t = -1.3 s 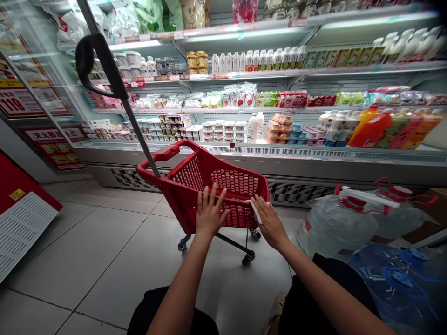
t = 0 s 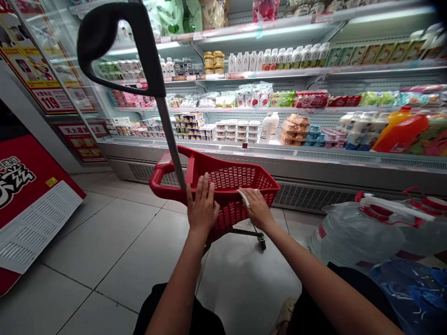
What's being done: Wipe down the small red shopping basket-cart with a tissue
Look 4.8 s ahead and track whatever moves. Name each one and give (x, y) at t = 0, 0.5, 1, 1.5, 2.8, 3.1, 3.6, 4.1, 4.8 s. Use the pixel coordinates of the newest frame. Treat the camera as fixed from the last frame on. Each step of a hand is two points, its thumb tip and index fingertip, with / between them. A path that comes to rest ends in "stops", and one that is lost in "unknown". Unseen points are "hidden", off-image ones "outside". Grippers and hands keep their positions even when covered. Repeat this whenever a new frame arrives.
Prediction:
small red shopping cart: (219, 193) (220, 191) (220, 190) (220, 190) (216, 190) (212, 189) (203, 190) (206, 189) (207, 189)
white tissue: (244, 199) (217, 199) (212, 204) (238, 199) (246, 201) (240, 199) (263, 198) (241, 202) (236, 219)
left hand: (215, 202)/(216, 184) (211, 201)/(212, 184) (207, 196)/(208, 179) (221, 208)/(223, 189) (212, 206)/(218, 190) (219, 209)/(223, 190) (218, 208)/(219, 194) (223, 207)/(222, 191) (228, 202)/(221, 187)
right hand: (244, 201)/(237, 190) (216, 202)/(209, 189) (208, 204)/(200, 190) (236, 204)/(230, 191) (249, 204)/(239, 191) (251, 215)/(235, 195) (271, 213)/(259, 194) (245, 207)/(233, 195) (249, 229)/(232, 206)

